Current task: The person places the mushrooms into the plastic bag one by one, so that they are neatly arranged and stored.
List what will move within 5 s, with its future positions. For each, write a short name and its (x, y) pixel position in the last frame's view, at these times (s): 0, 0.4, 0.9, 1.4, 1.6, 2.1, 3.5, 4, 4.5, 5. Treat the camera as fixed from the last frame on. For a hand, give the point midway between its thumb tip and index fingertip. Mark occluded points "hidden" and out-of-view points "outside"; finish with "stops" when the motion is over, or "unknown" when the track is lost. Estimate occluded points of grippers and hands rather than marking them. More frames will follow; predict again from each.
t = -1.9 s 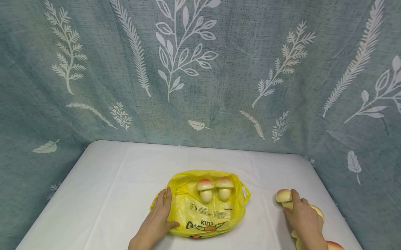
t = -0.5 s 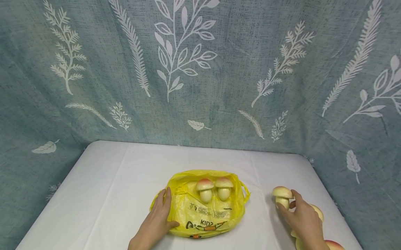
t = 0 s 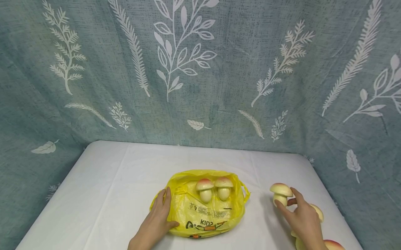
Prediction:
cream mushroom with pink cap: (281, 194) (275, 192) (266, 189) (253, 186) (250, 185) (235, 184) (188, 191) (185, 190) stops
right hand: (285, 192) (279, 190) (270, 187) (258, 184) (255, 184) (240, 183) (195, 189) (192, 188) stops

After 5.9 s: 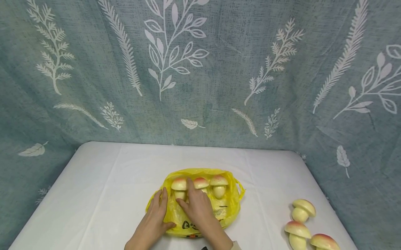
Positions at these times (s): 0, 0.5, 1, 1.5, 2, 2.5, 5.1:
right hand: (188, 186) (192, 185) (205, 182) (223, 181) (248, 185) (277, 196) unknown

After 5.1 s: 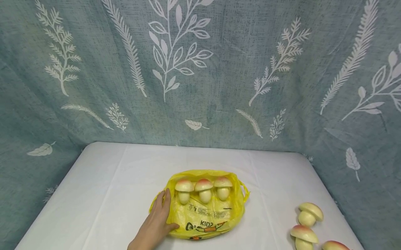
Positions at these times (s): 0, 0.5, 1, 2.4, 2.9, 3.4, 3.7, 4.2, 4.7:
cream mushroom with pink cap: hidden hidden hidden (249, 202) (235, 200) (229, 201) (226, 202) (223, 206) (223, 207)

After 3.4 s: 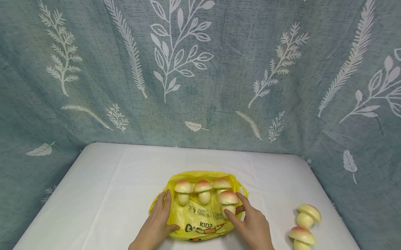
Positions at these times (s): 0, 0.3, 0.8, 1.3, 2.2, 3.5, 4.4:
cream mushroom with pink cap: (228, 202) (225, 203) (222, 207) stops
right hand: (233, 198) (229, 199) (227, 202) (228, 204) (229, 204) (283, 207) (309, 230)

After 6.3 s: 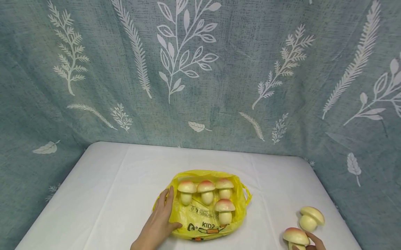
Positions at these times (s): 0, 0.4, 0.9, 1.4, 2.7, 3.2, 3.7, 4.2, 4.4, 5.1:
cream mushroom with pink cap: (296, 240) (296, 238) (292, 234) (265, 222) (219, 208) (210, 211) (206, 213) stops
right hand: (302, 235) (302, 232) (298, 226) (272, 214) (226, 200) (215, 204) (211, 208) stops

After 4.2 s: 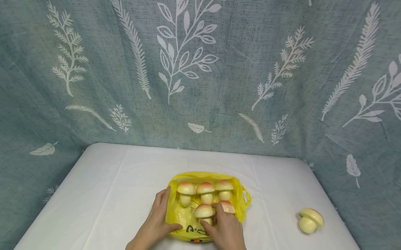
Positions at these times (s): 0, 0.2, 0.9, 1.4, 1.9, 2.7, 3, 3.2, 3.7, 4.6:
cream mushroom with pink cap: (310, 220) (310, 220) (310, 220) (310, 220) (310, 220) (310, 220) (309, 220) (309, 220) (308, 219) (287, 208)
right hand: (210, 211) (211, 211) (210, 210) (219, 204) (264, 201) (313, 213) (311, 213) (310, 215) (310, 216) (290, 203)

